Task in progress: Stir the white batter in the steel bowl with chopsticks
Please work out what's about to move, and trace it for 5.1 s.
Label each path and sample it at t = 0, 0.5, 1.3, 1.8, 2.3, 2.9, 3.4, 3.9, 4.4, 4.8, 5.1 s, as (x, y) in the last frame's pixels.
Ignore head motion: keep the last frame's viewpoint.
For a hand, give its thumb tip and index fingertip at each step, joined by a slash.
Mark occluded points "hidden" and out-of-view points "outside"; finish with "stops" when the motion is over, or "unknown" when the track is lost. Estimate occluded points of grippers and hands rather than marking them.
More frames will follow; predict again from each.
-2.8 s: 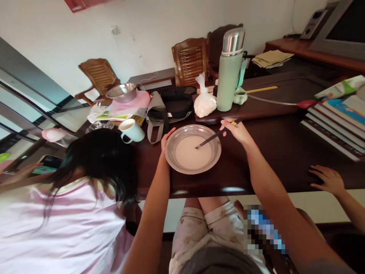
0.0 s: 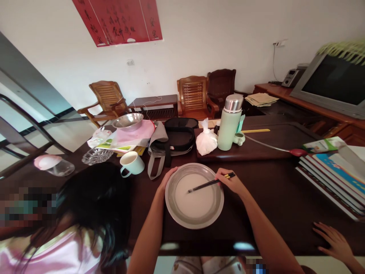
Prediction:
pair of black chopsticks: (211, 183) (218, 183) (215, 188) (210, 184) (219, 180) (210, 183) (218, 182) (211, 188) (216, 180) (219, 181) (215, 180)
right hand: (218, 178)/(218, 180) (221, 174)/(221, 178) (220, 176)/(220, 181) (218, 178)/(217, 181) (222, 172)/(222, 178) (259, 208)/(257, 207) (218, 171)/(219, 177) (218, 177)/(219, 182) (220, 172)/(220, 180) (222, 170)/(223, 179) (219, 173)/(220, 180)

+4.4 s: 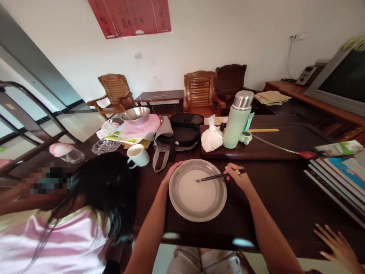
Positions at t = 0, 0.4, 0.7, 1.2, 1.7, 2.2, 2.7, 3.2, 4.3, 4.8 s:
right hand: (225, 168)/(225, 176) (227, 166)/(227, 176) (224, 169)/(224, 176) (224, 169)/(224, 178) (221, 174)/(222, 178) (227, 167)/(227, 176) (224, 173)/(225, 178) (225, 172)/(224, 175) (233, 181)/(229, 182) (314, 237)/(305, 235)

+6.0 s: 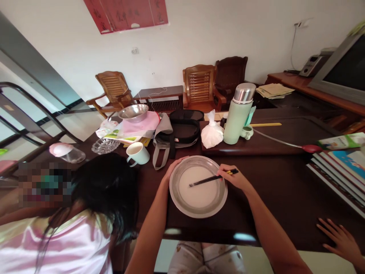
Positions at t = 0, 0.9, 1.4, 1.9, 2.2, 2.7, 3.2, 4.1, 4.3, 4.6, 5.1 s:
pair of black chopsticks: (214, 178) (224, 176) (217, 181) (220, 172) (215, 175) (225, 175) (218, 180) (222, 172) (215, 179) (220, 178) (216, 175)
right hand: (317, 236)/(306, 224) (318, 234)/(312, 229) (319, 235)/(314, 228) (280, 203)/(270, 201) (223, 167)/(222, 171) (227, 166)/(226, 173) (225, 168)/(225, 173) (225, 167)/(225, 172) (222, 170)/(223, 175) stops

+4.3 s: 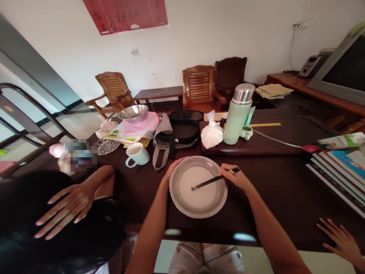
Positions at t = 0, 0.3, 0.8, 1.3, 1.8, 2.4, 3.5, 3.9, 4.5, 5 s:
pair of black chopsticks: (215, 179) (219, 178) (215, 175) (222, 175) (214, 180) (220, 178) (219, 179) (216, 180) (222, 175) (218, 180)

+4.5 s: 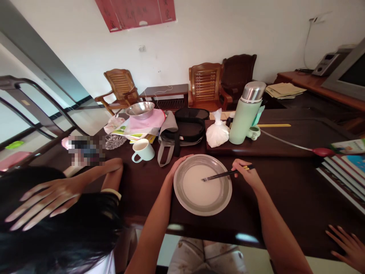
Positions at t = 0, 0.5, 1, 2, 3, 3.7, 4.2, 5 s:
pair of black chopsticks: (228, 174) (223, 179) (220, 174) (220, 178) (228, 177) (229, 176) (219, 178) (220, 175)

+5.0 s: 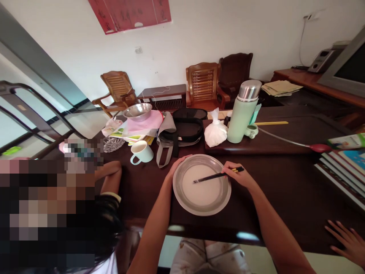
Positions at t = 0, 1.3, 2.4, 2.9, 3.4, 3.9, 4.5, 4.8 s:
pair of black chopsticks: (218, 175) (225, 176) (224, 178) (219, 174) (227, 174) (219, 178) (228, 174) (225, 172)

